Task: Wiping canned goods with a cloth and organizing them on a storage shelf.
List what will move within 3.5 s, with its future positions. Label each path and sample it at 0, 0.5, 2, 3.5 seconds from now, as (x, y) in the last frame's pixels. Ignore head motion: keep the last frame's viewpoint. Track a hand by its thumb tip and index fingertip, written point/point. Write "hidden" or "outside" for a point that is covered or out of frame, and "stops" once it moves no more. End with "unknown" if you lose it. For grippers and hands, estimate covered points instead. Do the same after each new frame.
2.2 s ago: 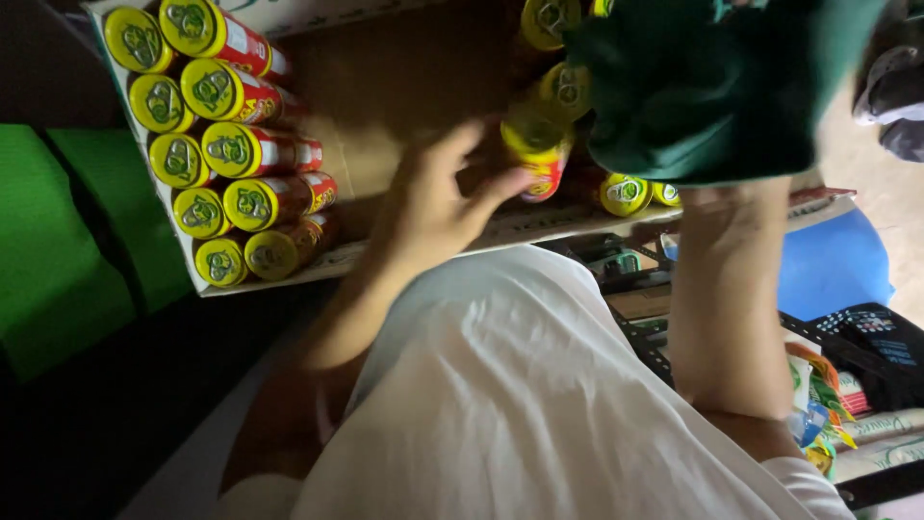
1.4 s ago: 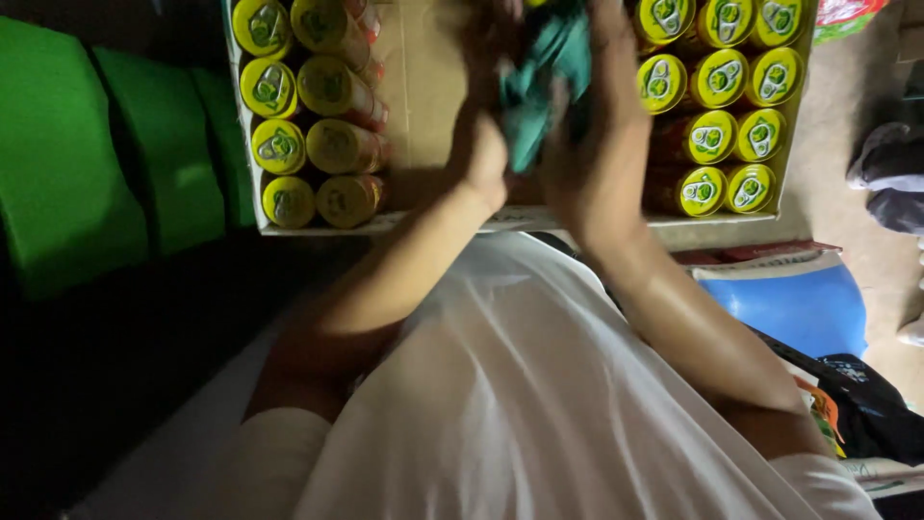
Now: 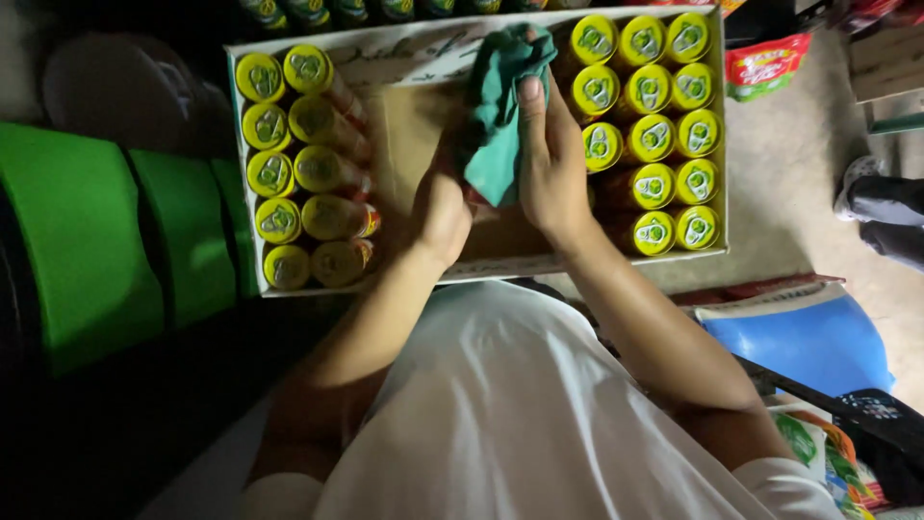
green cloth: (501, 113) (503, 124) (498, 186) (494, 192)
red and yellow sardine can: (484, 156) (485, 123) (474, 138) (464, 155)
left hand: (449, 121)/(463, 99) (454, 120)/(464, 100) (478, 158)/(464, 100) (464, 161)/(460, 89)
right hand: (509, 109)/(518, 50) (514, 135)/(521, 83) (499, 209)/(487, 166) (467, 211)/(479, 135)

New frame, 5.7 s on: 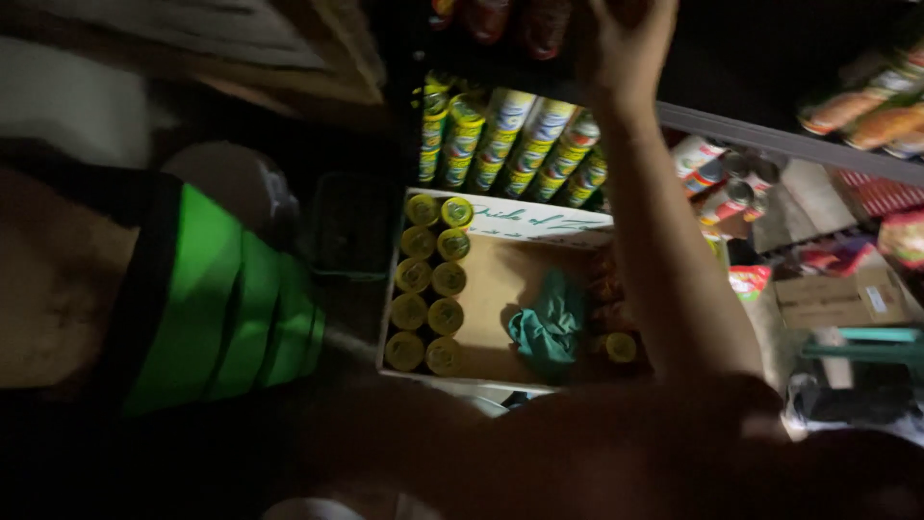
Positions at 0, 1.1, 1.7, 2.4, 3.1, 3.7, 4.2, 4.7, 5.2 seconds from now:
green cloth: (549, 325) (620, 309) (792, 309) (692, 271) (685, 279) (696, 281) (707, 319) (694, 332) (663, 322)
red and yellow sardine can: (632, 302) (632, 302) (617, 318) hidden hidden hidden (587, 240) (627, 247) (577, 242)
left hand: (584, 287)/(611, 247) (571, 345)/(574, 328) (674, 336)/(658, 283) (586, 265)/(613, 260) (593, 253)/(604, 234) (593, 265)/(604, 247) (594, 231)/(624, 231) (639, 258)/(655, 254) (594, 253)/(591, 236)
right hand: outside (638, 351)/(628, 301) (820, 340)/(800, 311) (654, 307)/(695, 260) (654, 311)/(673, 263) (667, 295)/(685, 253) (680, 339)/(713, 305) (655, 335)/(694, 319) (646, 334)/(674, 297)

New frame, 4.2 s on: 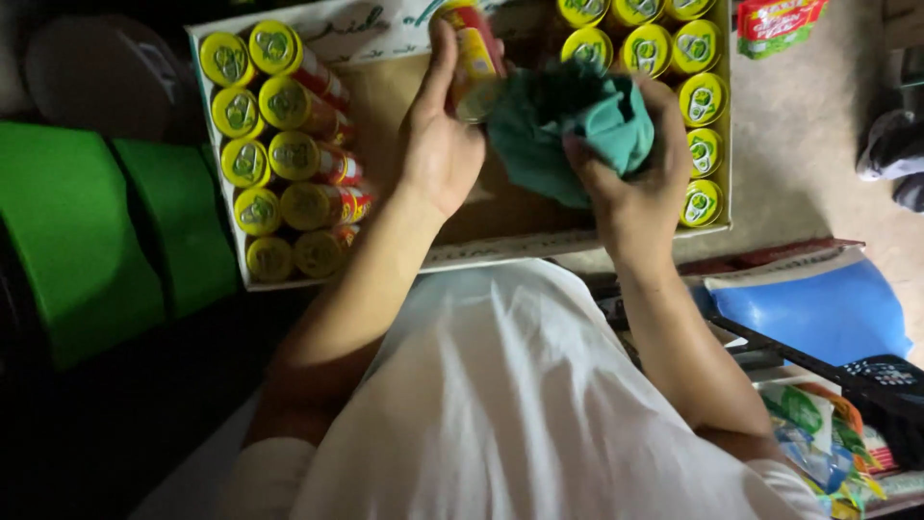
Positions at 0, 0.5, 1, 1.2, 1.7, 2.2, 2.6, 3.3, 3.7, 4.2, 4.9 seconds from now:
green cloth: (570, 130) (535, 155) (502, 151) (540, 94) (470, 151) (501, 129) (433, 175) stops
red and yellow sardine can: (471, 58) (522, 53) (439, 67) (451, 101) (461, 109) (393, 67) (403, 86) outside outside outside hidden
left hand: (432, 41)/(484, 29) (494, 65)/(532, 52) (433, 75)/(441, 51) (469, 128)/(438, 61) (480, 141)/(466, 82) (440, 100)/(385, 39) (418, 112)/(374, 51) outside outside outside (528, 189)/(531, 170)
right hand: (571, 163)/(607, 106) (534, 166)/(562, 134) (527, 168)/(554, 108) (563, 128)/(606, 47) (493, 167)/(510, 120) (504, 168)/(511, 109) (467, 162)/(463, 98) (367, 14)/outside outside outside (750, 77)/(772, 73)

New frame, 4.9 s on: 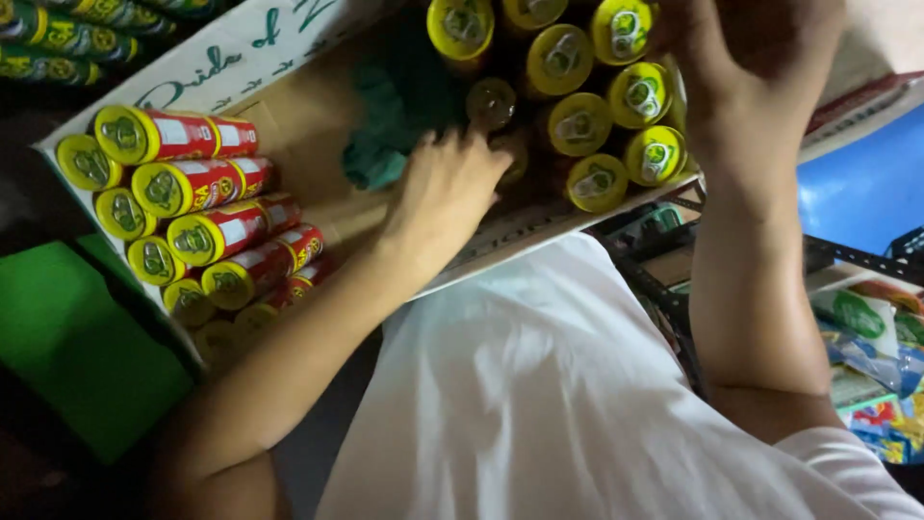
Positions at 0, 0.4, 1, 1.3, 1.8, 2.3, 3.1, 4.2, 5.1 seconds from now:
green cloth: (397, 116) (397, 116) (394, 127) (292, 140) (307, 186) (379, 102) (391, 82) (449, 127) (462, 124)
red and yellow sardine can: (508, 156) (450, 181) (288, 148) (312, 138) (315, 102) (370, 140) (381, 130) (381, 86) (396, 134)
left hand: (490, 179)/(488, 158) (454, 211)/(444, 153) (213, 128)/(270, 96) (255, 117)/(303, 73) (276, 130)/(339, 86) (312, 105)/(345, 52) (315, 98)/(360, 51) (354, 92)/(397, 59) (406, 163)/(365, 89)
right hand: outside (580, 25)/(583, 24) (396, 135)/(355, 72) (291, 136)/(282, 73) (359, 175)/(355, 126) (379, 96)/(402, 23) (398, 86)/outside (449, 145)/(449, 107) (467, 136)/(478, 114)

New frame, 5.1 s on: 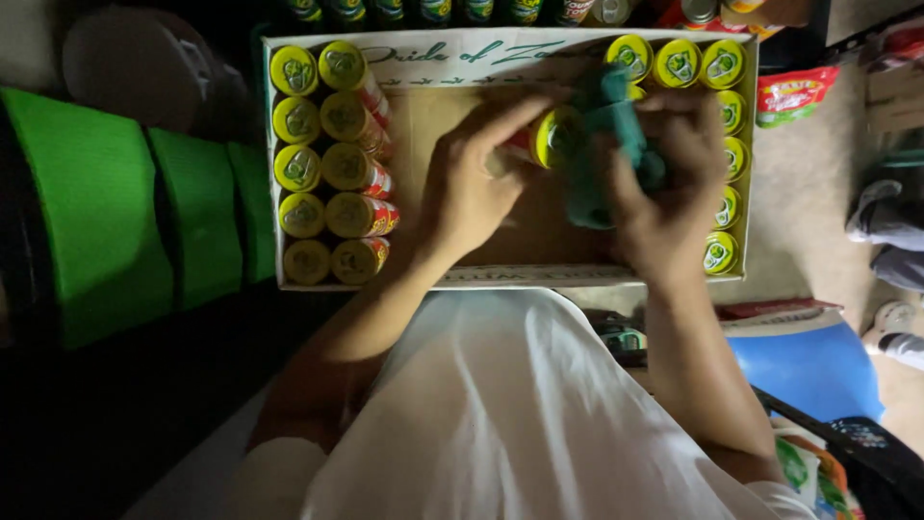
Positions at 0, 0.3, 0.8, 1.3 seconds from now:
green cloth: (606, 147) (584, 162) (548, 135) (511, 164)
red and yellow sardine can: (540, 137) (535, 131) (518, 134) (499, 118)
left hand: (531, 163)/(548, 93) (512, 153)/(555, 93) (506, 156)/(531, 93) (488, 127)/(472, 61)
right hand: (601, 158)/(620, 146) (568, 179)/(585, 152) (548, 175)/(555, 135) (529, 168)/(567, 100)

